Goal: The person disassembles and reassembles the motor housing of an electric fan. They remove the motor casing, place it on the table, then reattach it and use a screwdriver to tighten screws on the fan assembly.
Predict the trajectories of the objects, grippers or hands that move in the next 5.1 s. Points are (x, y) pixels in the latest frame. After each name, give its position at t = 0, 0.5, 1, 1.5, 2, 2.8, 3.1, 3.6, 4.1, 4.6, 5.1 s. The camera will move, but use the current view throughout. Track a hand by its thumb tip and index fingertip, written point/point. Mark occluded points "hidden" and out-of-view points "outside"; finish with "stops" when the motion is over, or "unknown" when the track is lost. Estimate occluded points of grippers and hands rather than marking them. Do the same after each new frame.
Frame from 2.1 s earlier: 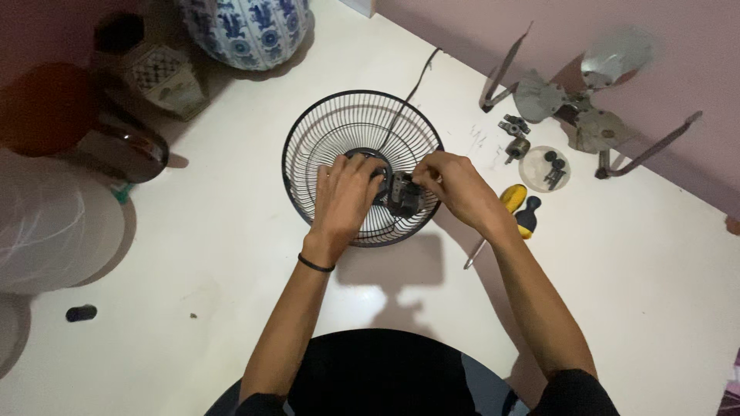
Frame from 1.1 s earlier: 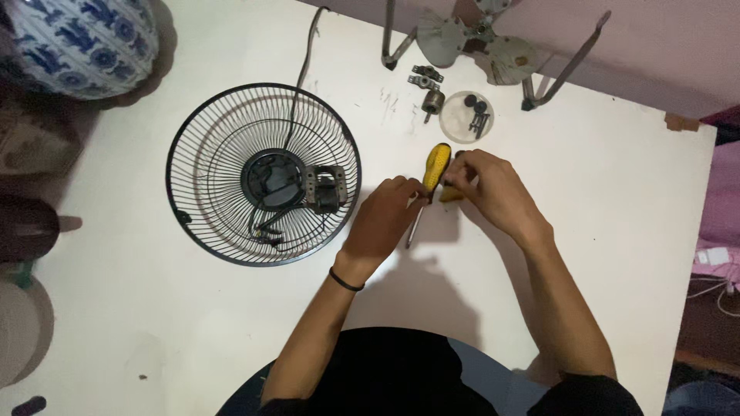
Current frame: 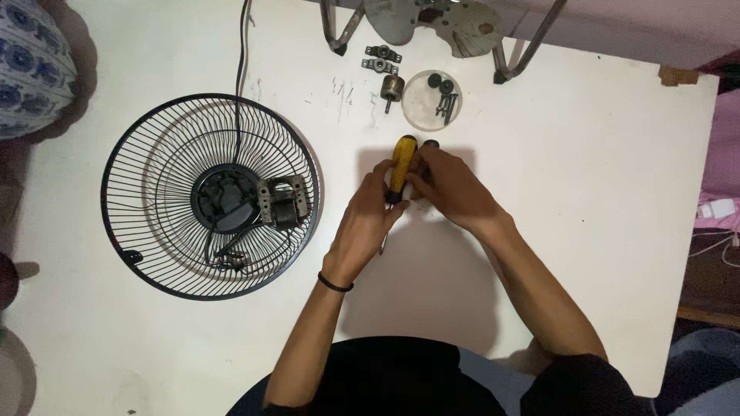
yellow and black screwdriver: (395, 188) (390, 192) (338, 210) (273, 247) (203, 217) (220, 191) (225, 195) (210, 209) (185, 207) (179, 222) (190, 226)
left hand: (407, 205)/(392, 159) (402, 211)/(383, 167) (353, 243)/(328, 194) (284, 286)/(257, 231) (125, 263)/(124, 242) (232, 252)/(214, 226) (234, 251)/(214, 223) (234, 250)/(212, 223) (236, 253)/(220, 222) (243, 254)/(225, 221) (246, 256)/(227, 223)
right hand: (407, 173)/(415, 174) (396, 180)/(404, 175) (351, 190)/(368, 149) (286, 220)/(288, 174) (209, 200)/(219, 148) (219, 183)/(227, 138) (226, 189)/(235, 147) (214, 207)/(207, 166) (183, 220)/(179, 152) (177, 234)/(152, 179) (178, 241)/(184, 179)

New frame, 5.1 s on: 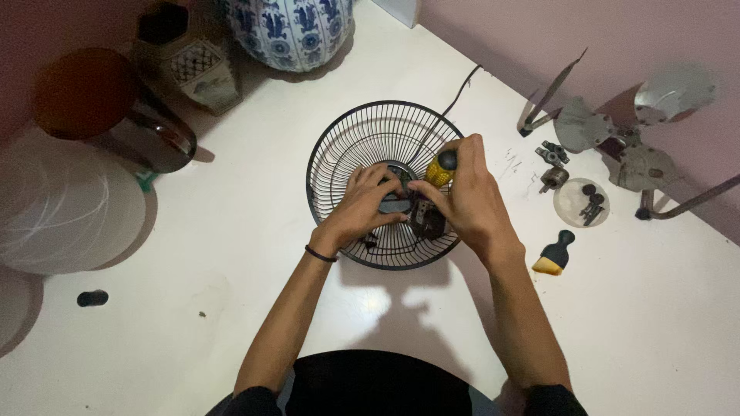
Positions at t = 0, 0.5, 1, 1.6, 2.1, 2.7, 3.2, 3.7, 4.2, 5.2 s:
yellow and black screwdriver: (434, 179) (432, 179) (436, 177) (431, 176) (427, 176) (425, 172) (427, 176) (426, 175) (431, 176) (444, 168)
right hand: (411, 185)/(445, 149) (413, 192)/(430, 152) (414, 176)/(431, 152) (413, 188)/(431, 150) (417, 185)/(425, 149) (426, 177)/(430, 143) (429, 176)/(430, 144) (425, 181)/(430, 143) (432, 181)/(432, 144) (456, 159)/(462, 128)

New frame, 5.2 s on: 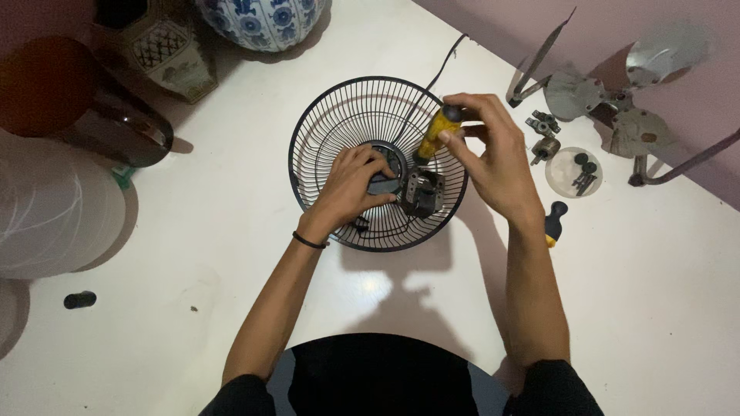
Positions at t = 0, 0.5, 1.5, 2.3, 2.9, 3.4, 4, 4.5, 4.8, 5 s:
yellow and black screwdriver: (429, 146) (431, 144) (432, 149) (418, 159) (415, 160) (413, 161) (414, 163) (413, 166) (413, 161) (419, 159)
right hand: (441, 135)/(444, 102) (446, 130)/(450, 97) (442, 144)/(443, 108) (409, 165)/(413, 136) (412, 161)/(422, 128) (415, 167)/(422, 132) (418, 169)/(421, 135) (422, 171)/(418, 140) (415, 166)/(416, 136) (413, 162)/(421, 129)

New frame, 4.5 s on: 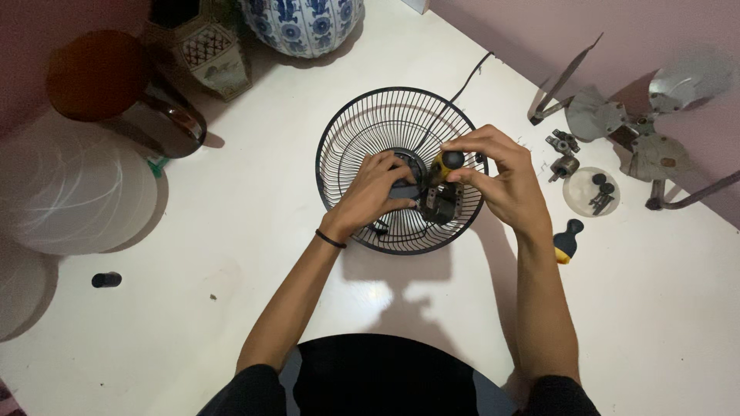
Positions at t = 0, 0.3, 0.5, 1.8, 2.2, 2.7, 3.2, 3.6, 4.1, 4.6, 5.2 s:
right hand: (446, 179)/(445, 149) (440, 174)/(443, 145) (438, 170)/(449, 139) (450, 188)/(446, 155) (436, 170)/(446, 142) (438, 173)/(454, 138) (449, 181)/(439, 150) (449, 161)/(450, 124) (433, 166)/(446, 136) (443, 180)/(439, 148) (437, 174)/(462, 141)

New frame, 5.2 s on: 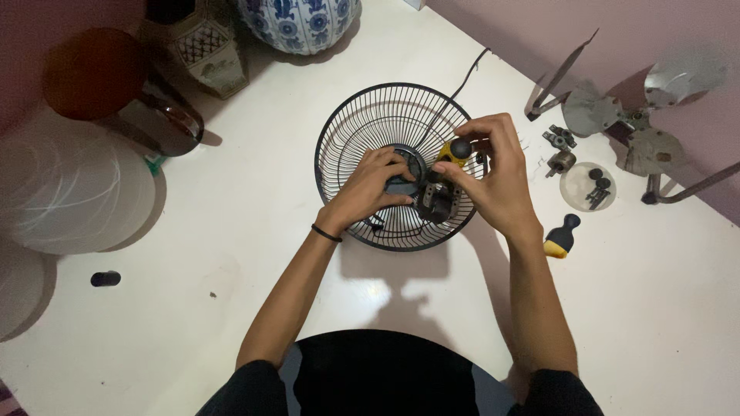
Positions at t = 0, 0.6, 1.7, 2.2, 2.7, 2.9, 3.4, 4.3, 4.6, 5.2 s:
right hand: (433, 168)/(458, 135) (443, 175)/(440, 140) (439, 174)/(440, 141) (433, 164)/(436, 139) (429, 175)/(445, 136) (438, 178)/(441, 142) (437, 162)/(442, 132) (430, 163)/(448, 129) (429, 166)/(453, 132) (426, 167)/(445, 131)

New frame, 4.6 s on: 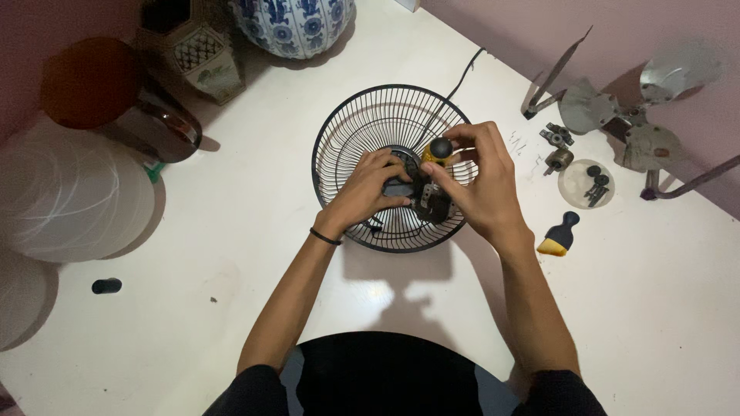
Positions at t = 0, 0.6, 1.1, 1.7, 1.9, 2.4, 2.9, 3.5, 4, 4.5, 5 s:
right hand: (424, 168)/(447, 133) (421, 168)/(439, 132) (423, 174)/(439, 138) (419, 171)/(427, 138) (419, 174)/(436, 132) (425, 177)/(434, 140) (424, 170)/(425, 139) (429, 166)/(431, 135) (420, 178)/(436, 142) (427, 178)/(424, 147) (424, 178)/(435, 144)

